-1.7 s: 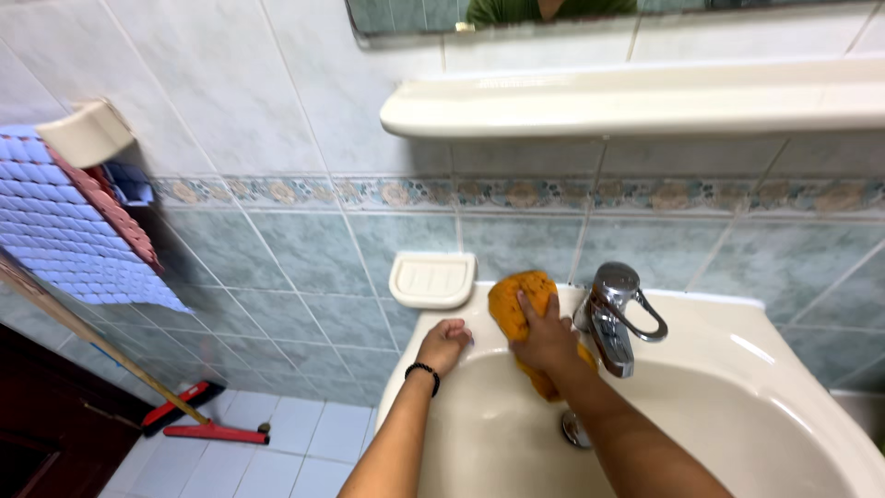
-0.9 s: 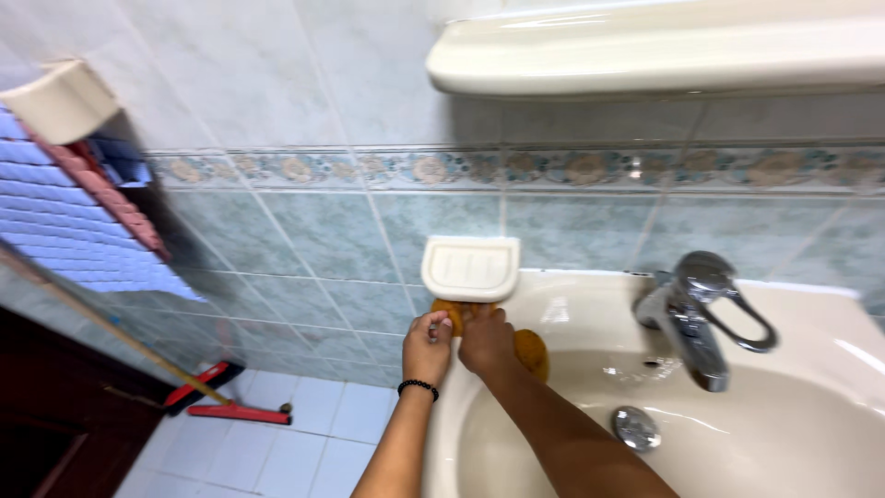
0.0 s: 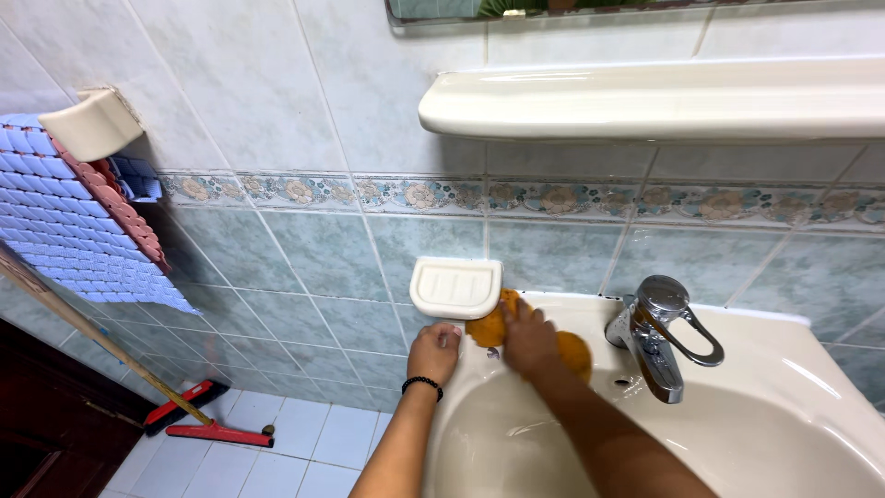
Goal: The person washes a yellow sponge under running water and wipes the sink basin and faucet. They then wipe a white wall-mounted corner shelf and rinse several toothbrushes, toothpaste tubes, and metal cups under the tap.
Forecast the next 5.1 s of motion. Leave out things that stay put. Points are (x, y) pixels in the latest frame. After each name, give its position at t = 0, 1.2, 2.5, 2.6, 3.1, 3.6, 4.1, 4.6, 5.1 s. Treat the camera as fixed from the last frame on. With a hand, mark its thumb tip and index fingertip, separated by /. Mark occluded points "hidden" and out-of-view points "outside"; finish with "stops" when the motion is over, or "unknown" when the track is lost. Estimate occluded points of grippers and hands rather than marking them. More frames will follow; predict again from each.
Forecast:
yellow-orange sponge: (523, 335) (712, 326) (666, 462) (660, 457) (617, 442) (623, 471) (635, 450) (619, 444) (621, 433)
left hand: (456, 330)/(452, 331) (554, 294)/(547, 304) (665, 453)/(640, 388) (690, 454)/(668, 411) (575, 414)/(587, 419) (602, 424)/(614, 439) (622, 418)/(622, 421) (582, 403)/(596, 407) (584, 404)/(596, 411)
right hand: (508, 339)/(505, 303) (691, 321)/(677, 265) (690, 408)/(623, 431) (665, 407)/(613, 414) (628, 440)/(634, 459) (622, 445)/(634, 457) (640, 395)/(610, 406) (632, 430)/(655, 454) (627, 429)/(643, 448)

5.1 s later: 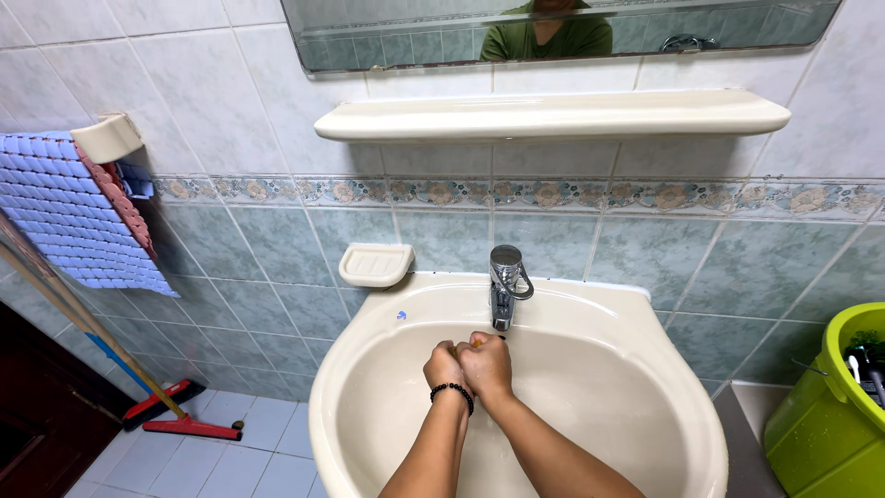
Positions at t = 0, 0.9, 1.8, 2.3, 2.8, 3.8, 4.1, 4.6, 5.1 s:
yellow-orange sponge: (467, 360) (564, 399) (523, 306) (602, 316) (504, 348) (499, 339) (479, 343) (500, 305) (511, 346)
left hand: (448, 343)/(458, 350) (548, 394)/(555, 372) (467, 332)/(471, 336) (463, 308)/(467, 309) (452, 321)/(454, 322) (424, 291)/(428, 290) (430, 288)/(437, 288) (418, 281)/(424, 282) (426, 300)/(432, 300)
right hand: (465, 351)/(474, 363) (586, 358)/(565, 369) (545, 300)/(507, 291) (585, 291)/(560, 277) (512, 327)/(506, 304) (464, 337)/(469, 325) (468, 335)/(462, 314) (461, 319)/(464, 293) (470, 369)/(473, 359)

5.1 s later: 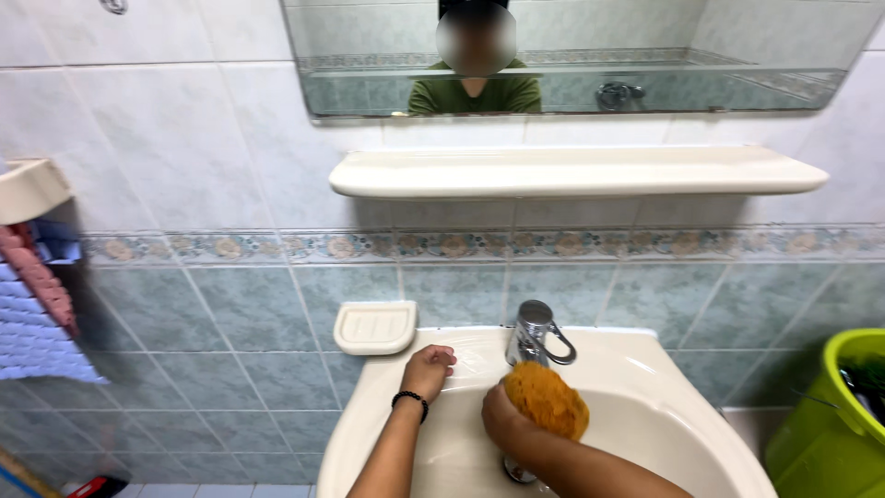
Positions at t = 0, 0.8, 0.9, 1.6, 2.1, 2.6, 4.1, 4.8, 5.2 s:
yellow-orange sponge: (543, 400) (533, 404) (545, 426) (532, 402) (522, 448) (568, 366) (724, 442) (698, 449) outside
left hand: (449, 357)/(455, 356) (471, 353)/(474, 356) (471, 353)/(475, 357) (464, 378)/(467, 384) (476, 385)/(479, 389) (463, 393)/(466, 398) (590, 420)/(573, 410) (644, 433)/(626, 418) outside
right hand: (502, 430)/(502, 418) (533, 373)/(526, 366) (542, 402)/(539, 393) (532, 368)/(528, 350) (526, 434)/(513, 417) (554, 359)/(551, 317) (710, 403)/(707, 400) (705, 445)/(693, 407) outside

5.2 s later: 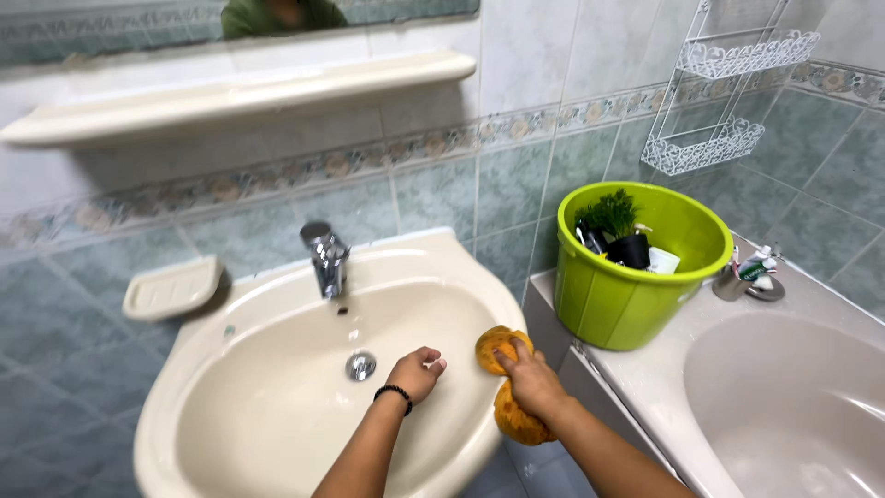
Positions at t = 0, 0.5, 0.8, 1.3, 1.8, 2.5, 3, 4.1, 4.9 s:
yellow-orange sponge: (514, 385) outside outside outside (165, 466) (213, 367) (319, 393) (360, 367) (369, 375)
left hand: (444, 366)/(437, 360) (330, 456)/(327, 447) (251, 492)/(250, 483) outside/(147, 495) (75, 481)/(78, 473) (123, 393)/(148, 414) (290, 357)/(300, 355) (336, 372)/(342, 377) (346, 349)/(354, 358)
right hand: (524, 385)/(497, 355) outside/(399, 488) outside outside/(194, 496) (136, 464)/(135, 424) (234, 357)/(241, 329) (329, 372)/(317, 375) (353, 356)/(367, 363) (369, 332)/(358, 357)

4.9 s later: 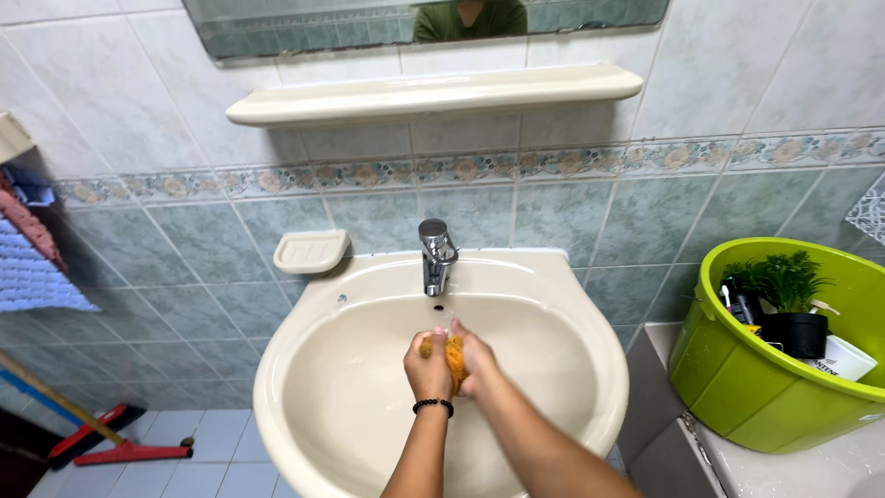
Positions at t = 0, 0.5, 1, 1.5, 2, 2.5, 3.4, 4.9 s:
yellow-orange sponge: (451, 360) (451, 352) (448, 342) (465, 357) (554, 335) (652, 318) (576, 305) outside
left hand: (436, 329)/(441, 339) (429, 346)/(437, 349) (411, 310)/(433, 312) (408, 324)/(442, 320) (498, 356)/(482, 342) (555, 332)/(549, 329) (517, 326)/(512, 324) (460, 480)/(460, 476)
right hand: (461, 319)/(445, 338) (450, 345)/(460, 355) (449, 321)/(468, 317) (464, 365)/(484, 317) (560, 323)/(575, 292) (656, 309)/(676, 289) (586, 311)/(577, 292) outside

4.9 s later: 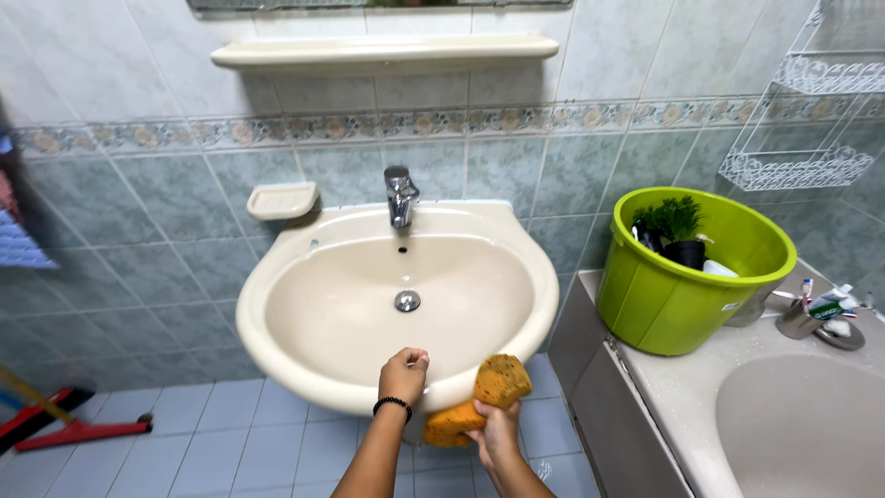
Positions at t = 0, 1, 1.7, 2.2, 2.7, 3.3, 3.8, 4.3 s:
yellow-orange sponge: (477, 404) (321, 389) (292, 364) (284, 303) (251, 281) (544, 263) (663, 207) (797, 180)
left hand: (424, 357)/(424, 358) (288, 387)/(311, 375) (267, 338)/(276, 344) (272, 274)/(275, 273) (223, 265)/(247, 256) (507, 224)/(506, 220) (668, 185)/(653, 178) (788, 147)/(776, 149)
right hand: (477, 402)/(502, 386) (330, 406)/(333, 399) (264, 289)/(270, 298) (276, 262)/(282, 272) (296, 251)/(303, 260) (553, 258)/(546, 250) (675, 198)/(705, 173) (814, 157)/(855, 158)

